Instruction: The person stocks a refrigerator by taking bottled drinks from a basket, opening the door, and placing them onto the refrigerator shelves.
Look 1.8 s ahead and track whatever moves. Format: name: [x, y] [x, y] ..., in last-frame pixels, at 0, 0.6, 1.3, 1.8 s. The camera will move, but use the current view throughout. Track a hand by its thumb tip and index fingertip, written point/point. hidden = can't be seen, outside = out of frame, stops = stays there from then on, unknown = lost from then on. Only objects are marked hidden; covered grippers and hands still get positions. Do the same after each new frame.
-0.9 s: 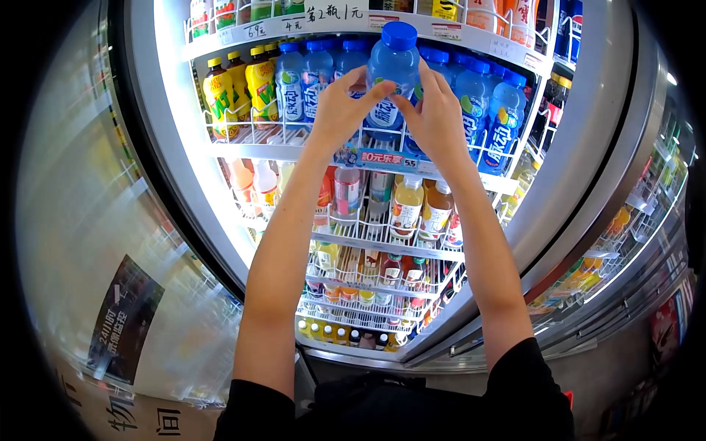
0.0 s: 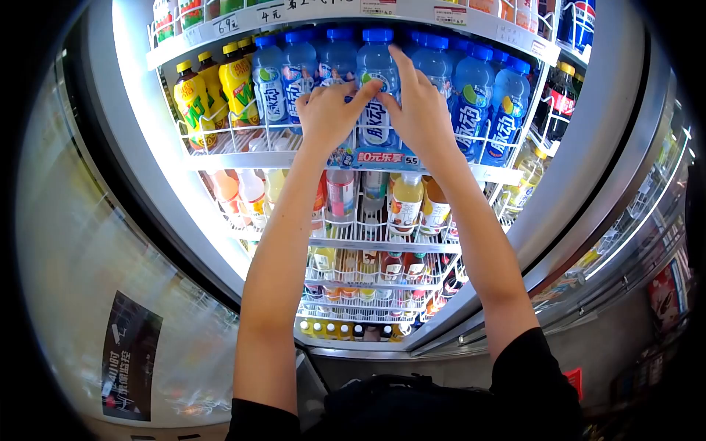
blue drink bottle with blue cap: [377, 88] [375, 94] [388, 103] hidden
left hand: [379, 86]/[353, 93] [367, 115]/[350, 86] [367, 280]/[363, 258] [523, 405]/[528, 397]
right hand: [382, 95]/[394, 52] [395, 129]/[393, 99] [426, 313]/[438, 277] [542, 427]/[562, 414]

